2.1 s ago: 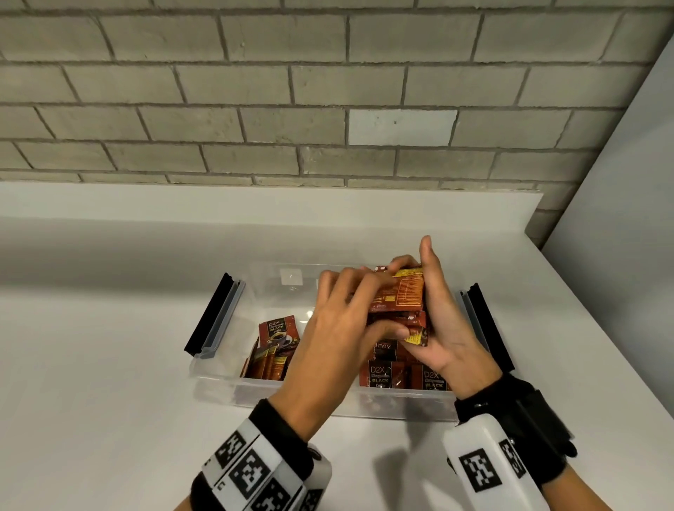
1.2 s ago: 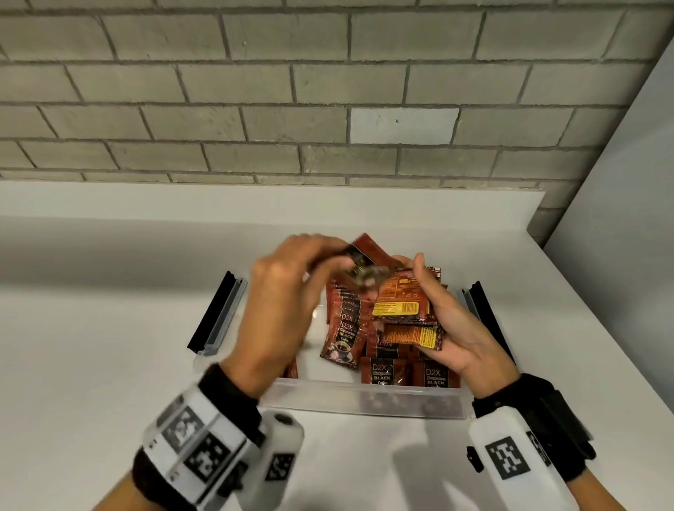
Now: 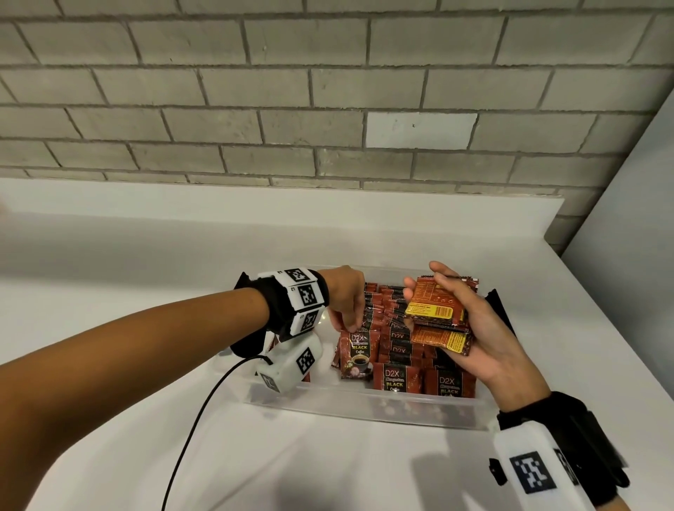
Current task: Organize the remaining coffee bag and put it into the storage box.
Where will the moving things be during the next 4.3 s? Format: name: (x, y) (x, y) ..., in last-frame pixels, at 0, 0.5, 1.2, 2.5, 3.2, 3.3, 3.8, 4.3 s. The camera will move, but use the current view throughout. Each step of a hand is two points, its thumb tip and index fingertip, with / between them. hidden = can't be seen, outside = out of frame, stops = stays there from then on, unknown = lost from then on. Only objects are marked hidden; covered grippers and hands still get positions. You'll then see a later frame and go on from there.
stack of red coffee sachets: (440, 314) (436, 316) (437, 317) (438, 316) (443, 334) (442, 331) (446, 323) (439, 320)
red coffee sachet: hidden (430, 300) (419, 275) (352, 361) (351, 365) (351, 365) hidden hidden
red coffee sachet: hidden hidden hidden (435, 301) (410, 291) (409, 277) (348, 358) (347, 373)
left hand: (352, 327)/(357, 323) (415, 268)/(412, 261) (422, 293)/(424, 246) (356, 342)/(359, 333) (391, 285)/(404, 271) (389, 267)/(397, 260) (360, 341)/(364, 334) (367, 320)/(371, 321)
right hand: (434, 277)/(427, 261) (444, 264)/(415, 257) (432, 271)/(411, 262) (436, 277)/(412, 254) (427, 282)/(396, 283) (423, 278)/(402, 286) (439, 273)/(430, 284) (422, 300)/(410, 277)

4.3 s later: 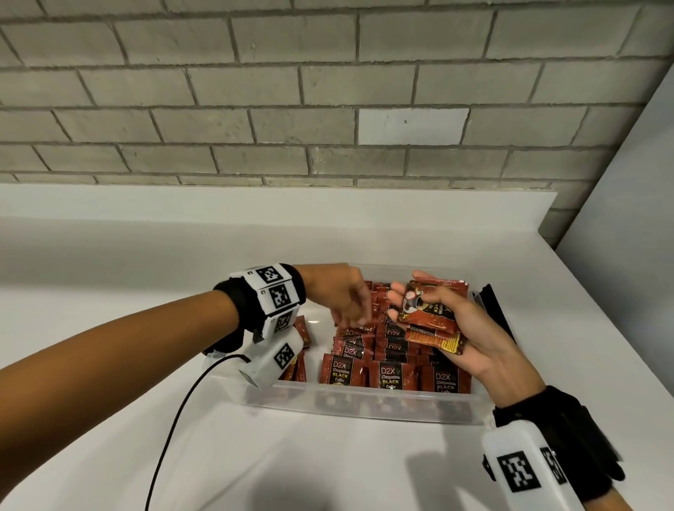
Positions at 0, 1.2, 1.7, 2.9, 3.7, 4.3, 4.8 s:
red coffee sachet: (427, 309) (377, 301) (338, 365) (342, 373) hidden hidden hidden
red coffee sachet: hidden hidden (437, 316) (407, 287) (338, 364) stops
red coffee sachet: hidden hidden hidden hidden (426, 307) (401, 298) (392, 305)
left hand: (362, 318)/(367, 319) (362, 278)/(361, 280) (330, 339)/(329, 343) (376, 291)/(378, 266) (329, 340)/(344, 342) (367, 266)/(367, 275) (417, 268)/(399, 259)
right hand: (416, 297)/(404, 274) (411, 288)/(407, 283) (419, 279)/(409, 282) (408, 297)/(405, 285) (423, 296)/(399, 285) (401, 300)/(394, 292) (401, 294)/(394, 290)

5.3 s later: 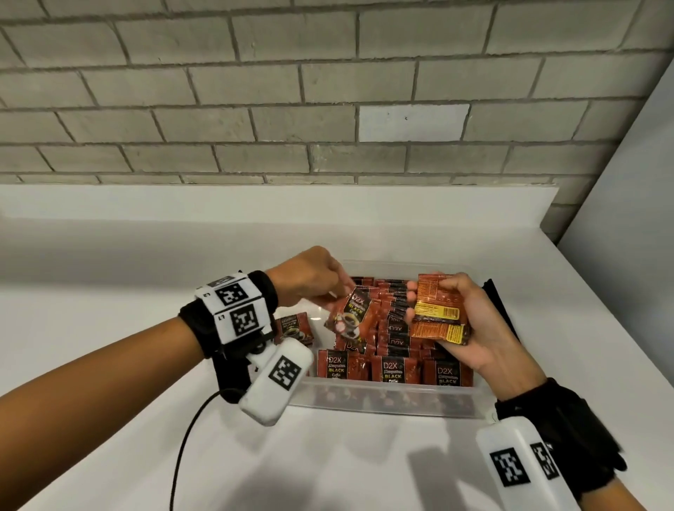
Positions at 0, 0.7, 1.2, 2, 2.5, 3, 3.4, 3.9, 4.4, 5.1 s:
stack of red coffee sachets: (439, 311) (439, 333) (439, 333) hidden hidden hidden hidden hidden hidden hidden
red coffee sachet: (353, 315) (343, 364) (343, 364) hidden hidden hidden hidden hidden hidden hidden
red coffee sachet: (439, 299) (420, 291) (403, 290) (344, 361) (339, 364) (339, 364) (339, 364) hidden hidden hidden
red coffee sachet: hidden hidden hidden (429, 312) (428, 317) (396, 293) (395, 292) (346, 360) (329, 355) (338, 348)
left hand: (346, 289)/(351, 290) (326, 358)/(326, 353) (404, 246)/(394, 266) (346, 341)/(354, 339) (409, 338)/(406, 304) (387, 298)/(389, 288) (385, 290)/(385, 267) (349, 359)/(360, 342) (314, 341)/(317, 318) (321, 341)/(333, 341)
right hand: (432, 279)/(417, 271) (415, 279)/(405, 280) (411, 281)/(402, 277) (419, 309)/(414, 270) (421, 301)/(410, 279) (414, 278)/(398, 278) (395, 309)/(390, 293) (353, 361)/(357, 345) (358, 366)/(368, 361) (350, 361)/(368, 330)

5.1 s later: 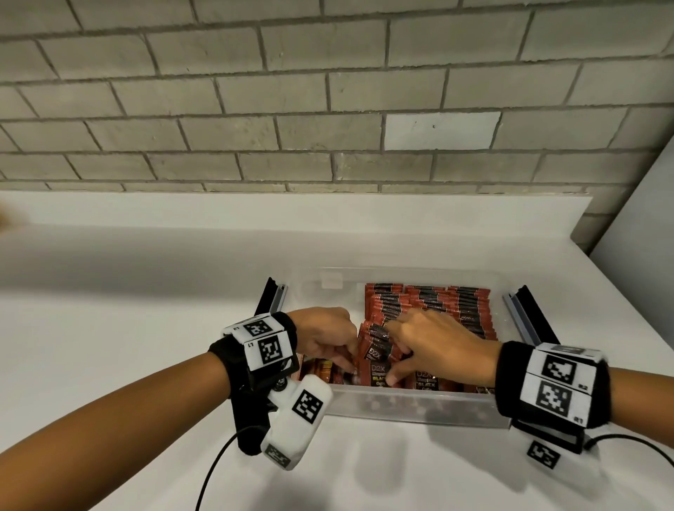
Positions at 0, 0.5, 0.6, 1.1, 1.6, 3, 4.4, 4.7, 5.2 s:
bunch of red coffee sachets: (324, 370) (324, 370) (324, 370) (324, 370) (324, 370) (324, 370) (324, 370) (324, 370) (305, 366)
red coffee sachet: (377, 369) (394, 376) (394, 376) (394, 376) (394, 376) (394, 376) hidden hidden hidden
left hand: (350, 356)/(363, 357) (352, 363)/(368, 358) (357, 371)/(371, 368) (362, 358)/(367, 355) (370, 355)/(380, 360) (354, 351)/(382, 355) (302, 296)/(318, 287) (289, 359)/(306, 321) (278, 350)/(304, 318)
right hand: (383, 379)/(400, 346) (378, 351)/(393, 346) (388, 351)/(397, 350) (433, 352)/(438, 355) (420, 323)/(421, 324) (427, 366)/(414, 369) (309, 316)/(331, 313) (291, 353)/(322, 337) (315, 388)/(310, 383)

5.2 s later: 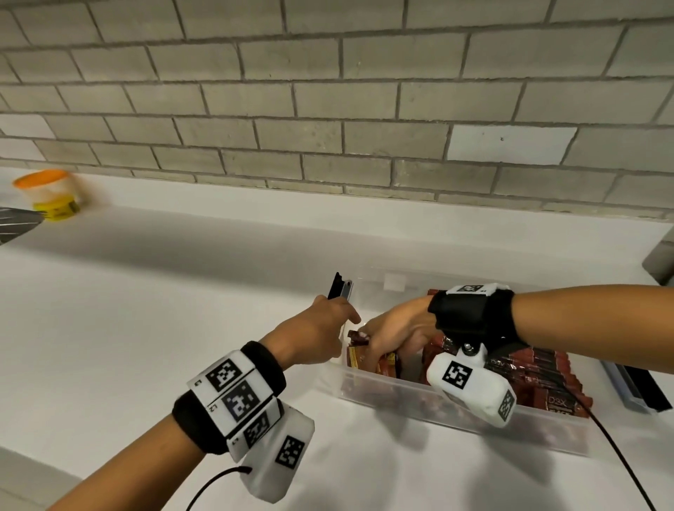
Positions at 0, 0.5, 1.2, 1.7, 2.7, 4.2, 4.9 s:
bunch of red coffee sachets: (373, 356) (389, 247) (306, 301) (322, 311) (391, 314) (361, 301) (354, 299)
red coffee sachet: hidden (376, 374) (376, 374) (379, 350) (508, 393) hidden hidden
red coffee sachet: hidden hidden hidden hidden (394, 290) (405, 295) (403, 307)
left hand: (337, 340)/(362, 313) (388, 219)/(399, 228) (335, 308)/(342, 285) (353, 325)/(361, 299) (416, 323)/(416, 303) (381, 290)/(381, 286) (369, 287)/(367, 273)
right hand: (368, 383)/(362, 378) (394, 237)/(372, 239) (376, 345)/(399, 348) (379, 341)/(374, 335) (511, 402)/(517, 401) (412, 280)/(409, 283) (417, 286)/(418, 291)

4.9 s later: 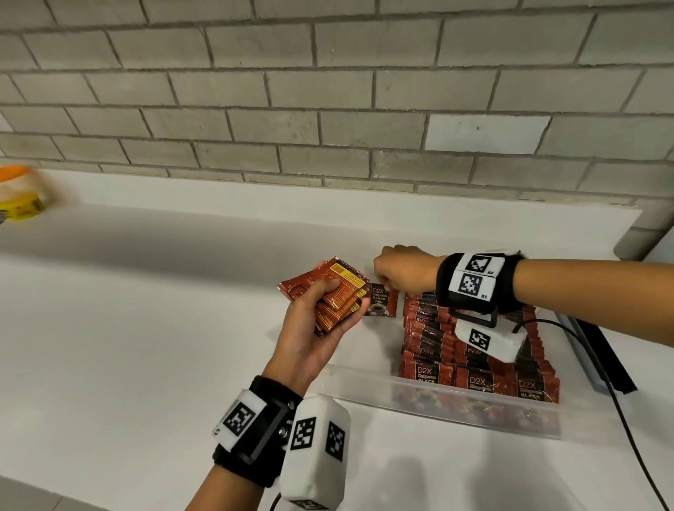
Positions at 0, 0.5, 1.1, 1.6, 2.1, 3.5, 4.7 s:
red coffee sachet: hidden (346, 288) (356, 291) (374, 269) (380, 296) hidden hidden
red coffee sachet: hidden hidden hidden hidden (337, 296) (383, 275) (384, 299)
left hand: (344, 281)/(342, 266) (353, 285)/(344, 262) (357, 282)/(354, 269) (347, 277)/(347, 274) (337, 283)/(338, 271) (344, 283)/(345, 276) (354, 288)/(352, 277)
right hand: (395, 278)/(397, 283) (387, 275)/(391, 267) (376, 316)/(357, 279) (381, 262)/(379, 259) (386, 289)/(393, 287) (382, 262)/(380, 257) (382, 254)/(387, 255)

